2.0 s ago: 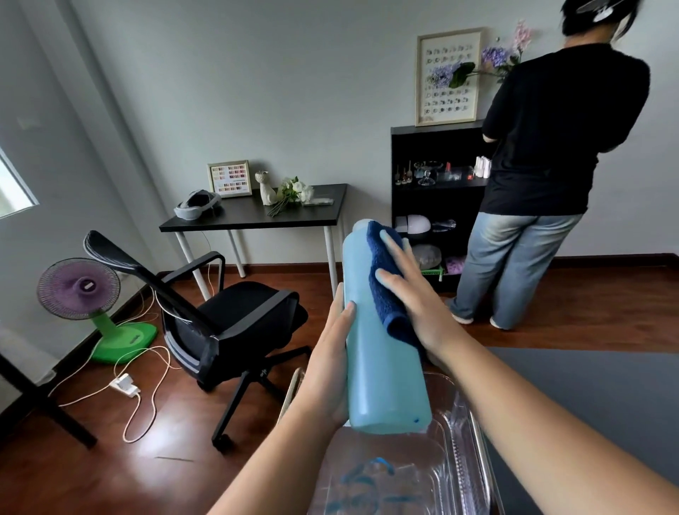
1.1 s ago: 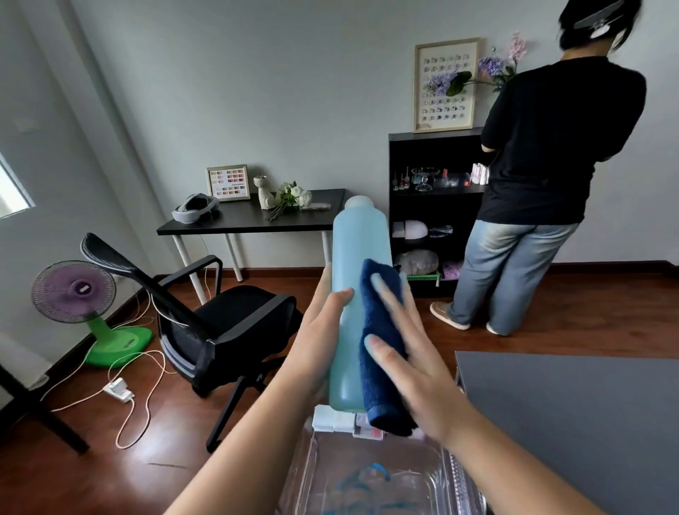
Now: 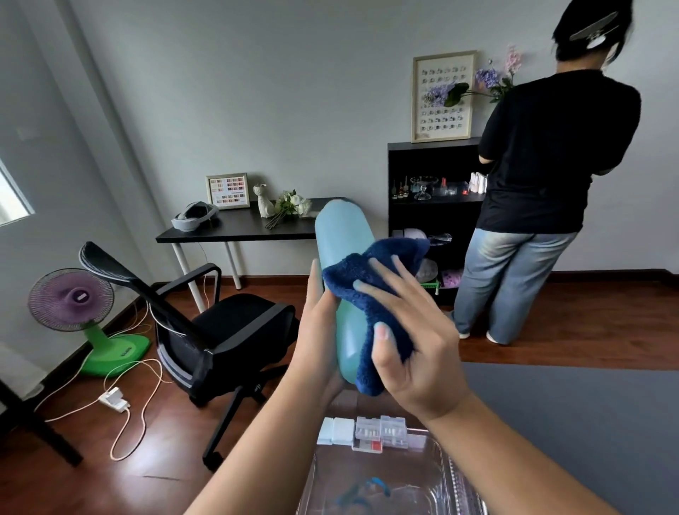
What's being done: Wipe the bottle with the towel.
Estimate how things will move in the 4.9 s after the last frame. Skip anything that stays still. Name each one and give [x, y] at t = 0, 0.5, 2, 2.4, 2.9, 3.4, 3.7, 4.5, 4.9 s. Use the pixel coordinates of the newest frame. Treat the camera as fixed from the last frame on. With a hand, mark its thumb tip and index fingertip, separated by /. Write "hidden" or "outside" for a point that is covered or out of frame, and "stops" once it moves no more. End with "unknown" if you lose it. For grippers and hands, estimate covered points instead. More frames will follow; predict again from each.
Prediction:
light blue plastic bottle: [348, 292] [346, 271] [362, 308] [370, 293] [375, 302] [349, 265] [332, 245] [338, 282] [370, 296]
dark blue towel: [375, 303] [376, 299] [379, 318] [410, 327] [387, 245] [407, 322] [373, 293] [380, 330] [404, 271]
left hand: [352, 274]/[359, 266] [348, 264]/[369, 269] [358, 280]/[372, 269] [370, 278]/[345, 237] [375, 288]/[355, 244] [329, 246]/[362, 246] [341, 233]/[377, 235] [344, 269]/[319, 234] [388, 297]/[348, 237]
right hand: [378, 306]/[357, 278] [381, 304]/[352, 271] [369, 312]/[361, 251] [388, 311]/[400, 245] [372, 234]/[376, 186] [411, 322]/[395, 263] [391, 319]/[361, 260] [357, 328]/[363, 253] [385, 252]/[385, 202]

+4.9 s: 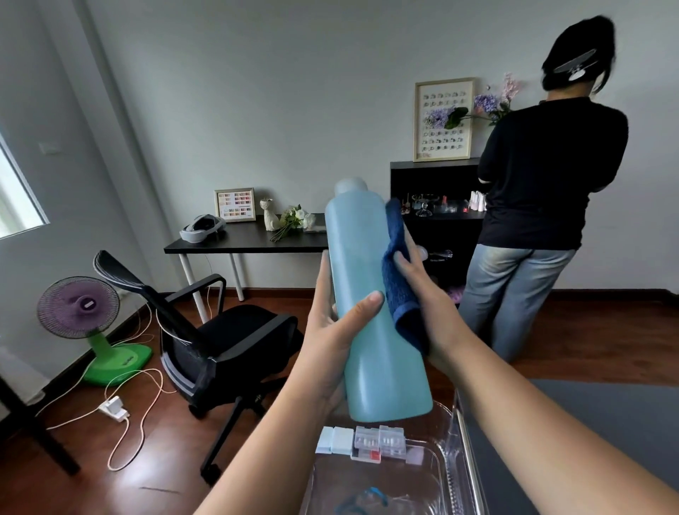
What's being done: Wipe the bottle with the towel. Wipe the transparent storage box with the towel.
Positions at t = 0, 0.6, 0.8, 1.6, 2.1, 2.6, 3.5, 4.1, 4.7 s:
light blue plastic bottle: [370, 299] [374, 330] [358, 332] [322, 421] stops
dark blue towel: [401, 278] [399, 304] [387, 380] [396, 485] [381, 476] [374, 463] outside outside outside
left hand: [386, 300]/[352, 247] [384, 321]/[357, 271] [375, 335]/[361, 309] [340, 440]/[309, 401] [337, 445]/[307, 410] [291, 458]/[270, 410] [287, 442]/[282, 406] stops
right hand: [385, 261]/[385, 218] [392, 276]/[399, 234] [387, 352]/[382, 320] [387, 453]/[381, 443] [374, 447]/[367, 441] [374, 462]/[365, 461] outside outside outside

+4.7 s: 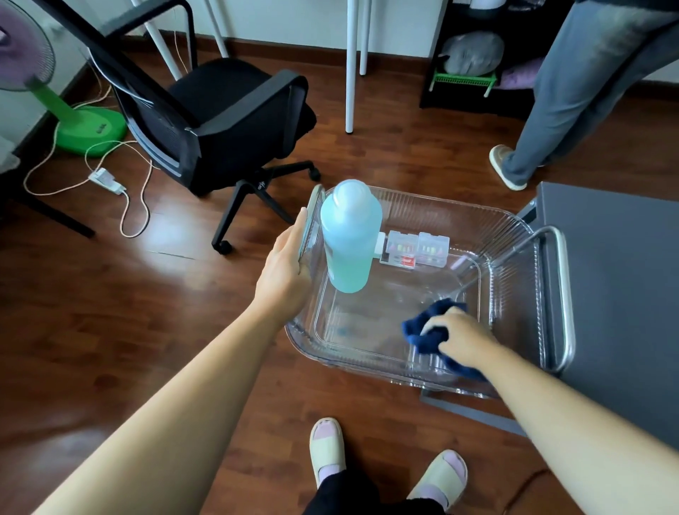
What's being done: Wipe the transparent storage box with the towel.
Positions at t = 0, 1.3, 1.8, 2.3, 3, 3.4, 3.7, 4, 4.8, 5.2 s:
dark blue towel: [433, 331] [394, 340] [405, 318] [382, 299] [365, 327] [450, 294] [427, 342] [434, 294] [448, 307] [455, 299]
left hand: [301, 254]/[302, 207] [313, 243]/[304, 205] [312, 245]/[305, 206] [316, 243]/[307, 206] [307, 251]/[313, 205] [312, 247]/[317, 203] [303, 252]/[310, 205] [306, 249]/[312, 203] stops
right hand: [445, 341]/[418, 335] [406, 350]/[399, 350] [435, 329]/[400, 320] [409, 311]/[383, 301] [379, 342]/[363, 330] [463, 294]/[458, 287] [442, 352]/[432, 347] [420, 313]/[419, 300] [421, 317]/[432, 288] [436, 312]/[443, 285]

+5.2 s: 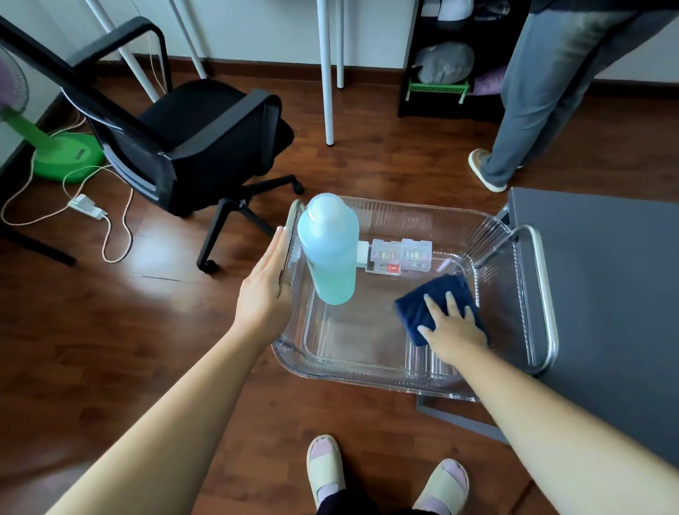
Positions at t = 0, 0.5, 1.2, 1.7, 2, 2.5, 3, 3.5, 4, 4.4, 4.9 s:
dark blue towel: [437, 308] [392, 359] [327, 330] [429, 363] [360, 360] [419, 315] [365, 316] [360, 345] [411, 330] [390, 342] [397, 349]
left hand: [281, 273]/[287, 222] [277, 272]/[285, 223] [279, 269]/[282, 224] [280, 270]/[281, 226] [270, 272]/[276, 226] [272, 274]/[278, 228] [273, 277]/[279, 229] [277, 279]/[281, 229] [281, 274]/[283, 225] [282, 270]/[283, 225] [292, 284]/[276, 237]
right hand: [419, 323]/[425, 294] [408, 369]/[394, 359] [320, 347]/[327, 317] [446, 367]/[425, 377] [374, 365]/[351, 365] [433, 333]/[417, 311] [383, 330]/[364, 320] [372, 357]/[363, 349] [419, 338]/[410, 326] [392, 311]/[379, 298] [404, 324]/[397, 310]

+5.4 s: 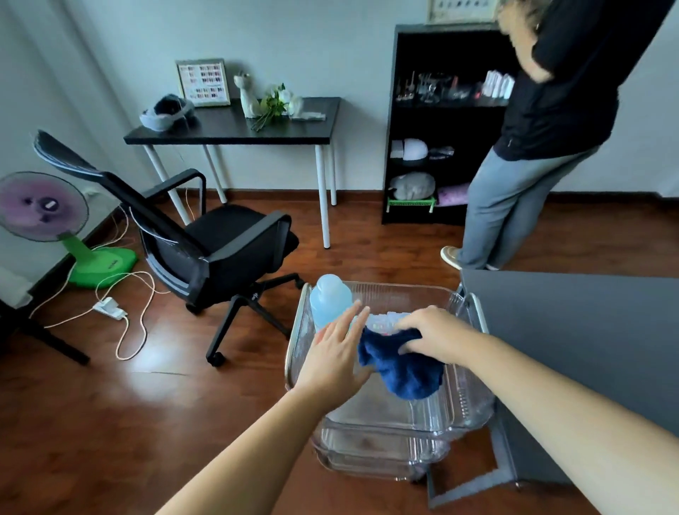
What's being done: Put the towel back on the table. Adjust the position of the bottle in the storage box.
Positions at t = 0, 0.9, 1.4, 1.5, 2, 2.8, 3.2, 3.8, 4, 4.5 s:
light blue plastic bottle: [332, 310] [332, 310] [332, 310] [332, 310] [332, 310] [332, 310] [335, 317] [368, 327] [414, 325] [453, 307]
dark blue towel: [403, 363] [627, 406] [587, 412] [572, 394] stops
left hand: [376, 364]/[368, 310] [573, 369]/[572, 367] [552, 381]/[552, 347] [575, 411]/[557, 355] [572, 432]/[542, 366] [362, 321]/[322, 269] [330, 314]/[319, 272] [368, 316]/[363, 280] [415, 316]/[410, 278] [455, 304]/[458, 271]
right hand: [397, 350]/[391, 342] [658, 385]/[658, 389] [587, 364]/[577, 357] [591, 364]/[580, 343] [581, 409]/[584, 368] [389, 308]/[383, 274] [342, 316]/[347, 273] [379, 321]/[382, 286] [424, 317]/[428, 282] [467, 307]/[473, 274]

